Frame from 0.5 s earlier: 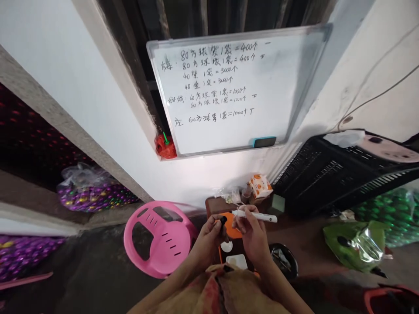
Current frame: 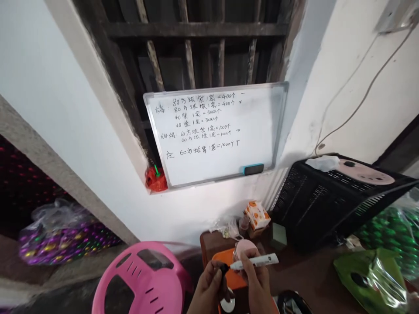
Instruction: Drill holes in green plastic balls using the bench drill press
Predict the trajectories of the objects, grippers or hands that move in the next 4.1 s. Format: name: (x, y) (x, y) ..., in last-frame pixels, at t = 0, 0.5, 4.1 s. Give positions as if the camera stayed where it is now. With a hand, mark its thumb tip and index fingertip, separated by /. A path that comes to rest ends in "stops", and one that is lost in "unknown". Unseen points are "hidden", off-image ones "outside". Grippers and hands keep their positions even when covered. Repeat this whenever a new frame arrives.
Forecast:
white marker pen: (255, 262) (253, 247) (263, 288)
black marker cap: (224, 268) (224, 255) (219, 252)
left hand: (221, 266)/(225, 268) (222, 255)/(222, 256) (217, 248)/(217, 247)
right hand: (241, 251)/(242, 258) (242, 244)/(240, 244) (251, 266)/(254, 268)

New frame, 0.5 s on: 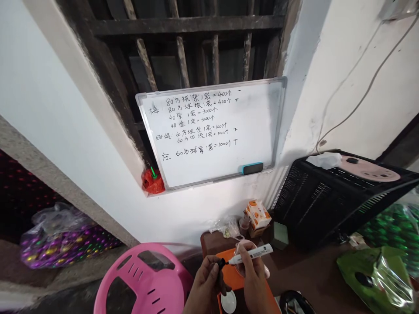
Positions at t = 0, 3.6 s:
white marker pen: (251, 254) (262, 301)
left hand: (219, 263)/(220, 263) (213, 256)/(215, 254)
right hand: (240, 251)/(238, 251) (248, 277)/(253, 278)

